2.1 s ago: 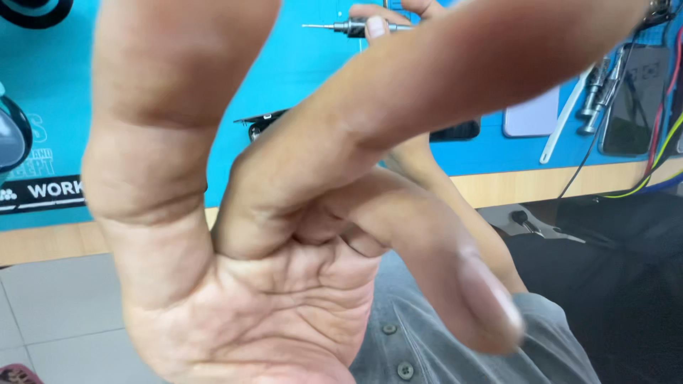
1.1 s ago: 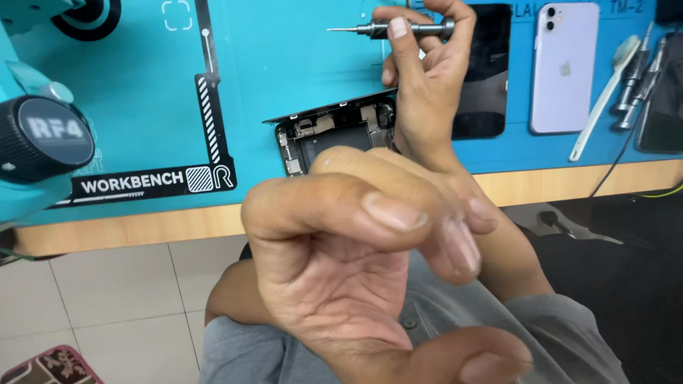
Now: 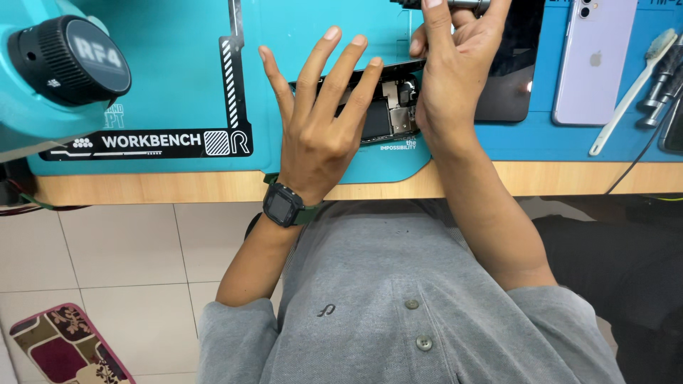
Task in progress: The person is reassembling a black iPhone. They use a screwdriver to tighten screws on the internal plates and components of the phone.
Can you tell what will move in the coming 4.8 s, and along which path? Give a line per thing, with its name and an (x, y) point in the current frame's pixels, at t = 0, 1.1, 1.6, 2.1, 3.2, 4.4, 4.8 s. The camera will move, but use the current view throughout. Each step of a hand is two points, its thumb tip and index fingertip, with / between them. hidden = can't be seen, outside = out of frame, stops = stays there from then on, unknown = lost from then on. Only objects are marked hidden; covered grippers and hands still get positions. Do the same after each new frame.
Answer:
precision screwdriver: (443, 3) (509, 80) (493, 84) (491, 82) (485, 87) (459, 100) (466, 97)
left hand: (362, 81)/(381, 70) (389, 121)/(384, 105) (396, 108)/(394, 102) (401, 108)/(393, 98) (388, 92)/(392, 95) (382, 83)/(383, 106) (403, 90)/(385, 108)
right hand: outside (502, 84)/(566, 58) (485, 89)/(540, 63) (484, 86)/(538, 61) (475, 89)/(527, 61) (447, 102)/(487, 75) (457, 98)/(500, 73)

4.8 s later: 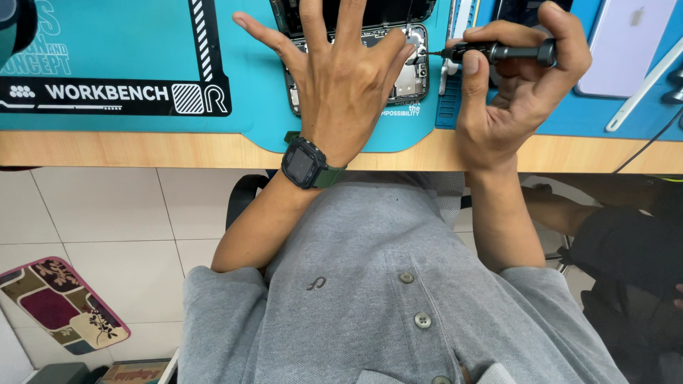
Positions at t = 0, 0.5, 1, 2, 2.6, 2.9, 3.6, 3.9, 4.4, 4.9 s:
precision screwdriver: (493, 53) (498, 50) (495, 52) (600, 97) (610, 106) (603, 89) (552, 88) stops
opened black iPhone: (357, 64) (357, 63) (357, 62) (370, 56) (381, 53) (382, 53) (362, 59) stops
left hand: (414, 40)/(391, 62) (412, 38)/(394, 53) (402, 41)/(394, 48) (380, 33)/(393, 46) (384, 51)/(391, 59) (388, 58)/(394, 60) (385, 55)/(389, 67) (385, 54)/(387, 54) (378, 59)/(392, 48) (373, 55)/(390, 49)
right hand: (481, 54)/(544, 23) (490, 52)/(556, 21) (483, 52)/(543, 22) (614, 109)/(618, 130) (620, 118)/(629, 100) (601, 94)/(607, 83) (495, 97)/(512, 89) (415, 58)/(419, 56) (408, 50)/(414, 60) (409, 50)/(416, 61)

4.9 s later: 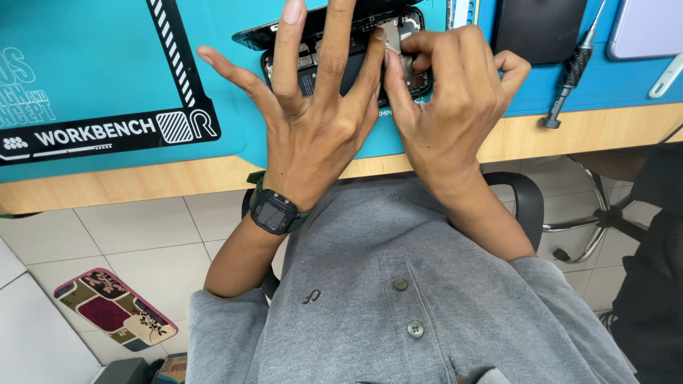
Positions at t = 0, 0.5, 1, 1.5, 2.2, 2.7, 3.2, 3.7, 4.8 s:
left hand: (360, 54)/(377, 44) (378, 54)/(382, 34) (376, 58)/(390, 41) (353, 62)/(384, 38) (390, 49)/(385, 33) (379, 50)/(388, 33) stops
right hand: (398, 46)/(408, 56) (395, 57)/(401, 64) (397, 60)/(397, 55) (469, 69)/(469, 40) (403, 89)/(406, 60) (395, 92)/(397, 58) (393, 96)/(396, 61) (400, 97)/(400, 63) (397, 97)/(400, 56)

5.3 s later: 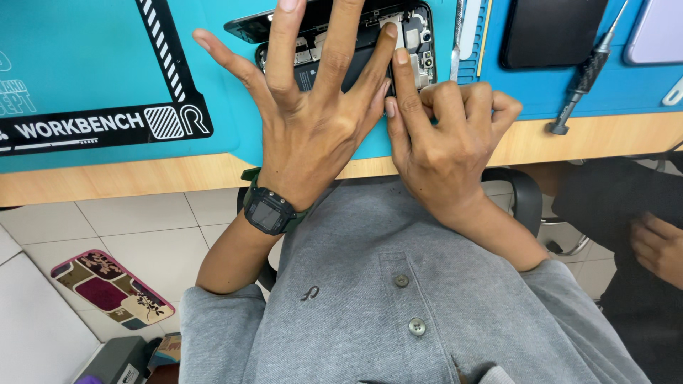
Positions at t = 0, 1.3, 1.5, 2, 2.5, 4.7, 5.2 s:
precision screwdriver: (589, 73) (640, 68) (665, 93) (531, 60) (483, 58) hidden (433, 45)
left hand: (380, 48)/(396, 27) (373, 46)/(391, 36) (376, 45)/(387, 32) (392, 63)/(386, 30) (396, 63)/(389, 29) (391, 69)/(379, 29) (388, 64)/(377, 31)
right hand: (392, 100)/(400, 58) (634, 88)/(654, 81) (668, 119)/outside (531, 75)/(640, 35) (470, 69)/(546, 18) unknown

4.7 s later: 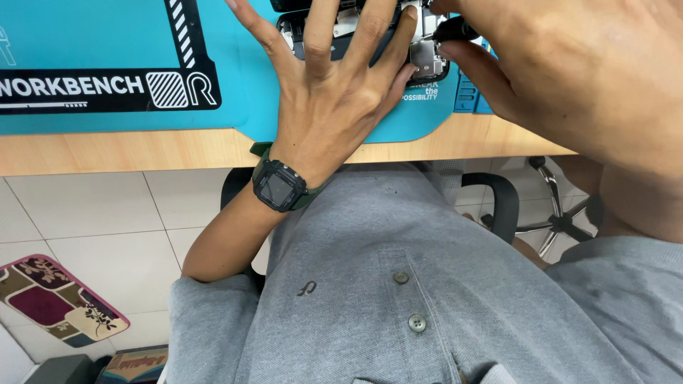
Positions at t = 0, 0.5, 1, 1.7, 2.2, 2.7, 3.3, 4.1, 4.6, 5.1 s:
precision screwdriver: hidden (456, 31) (499, 37) (574, 46) (527, 48) (502, 44) (494, 42) (492, 39) (462, 34) (452, 31)
left hand: (410, 54)/(409, 10) (408, 49)/(406, 11) (408, 49)/(406, 11) (392, 42)/(407, 17) (334, 35)/(348, 34) (322, 17)/(342, 21) (332, 6)/(341, 16) (319, 9)/(347, 16) (323, 7)/(347, 16) (343, 9)/(348, 20)

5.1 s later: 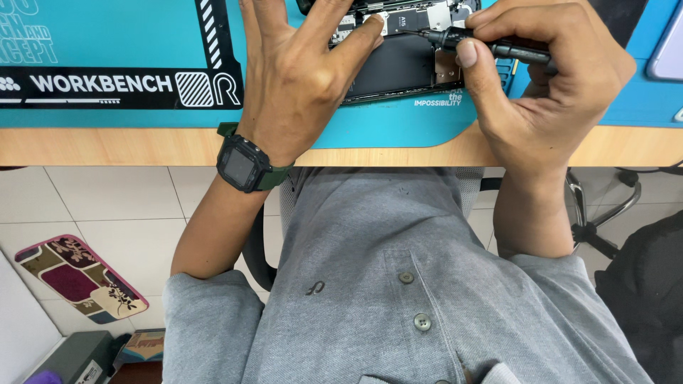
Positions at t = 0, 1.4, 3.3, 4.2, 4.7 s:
precision screwdriver: (475, 44) (452, 37) hidden hidden (432, 14)
opened black iPhone: (388, 49) (385, 49) (378, 56) (368, 57) (370, 56)
left hand: (365, 17)/(370, 27) (365, 18)/(370, 30) (364, 23)/(368, 31) (359, 25)/(349, 40) (360, 26)/(359, 38)
right hand: (470, 31)/(483, 41) (443, 24)/(458, 41) unknown

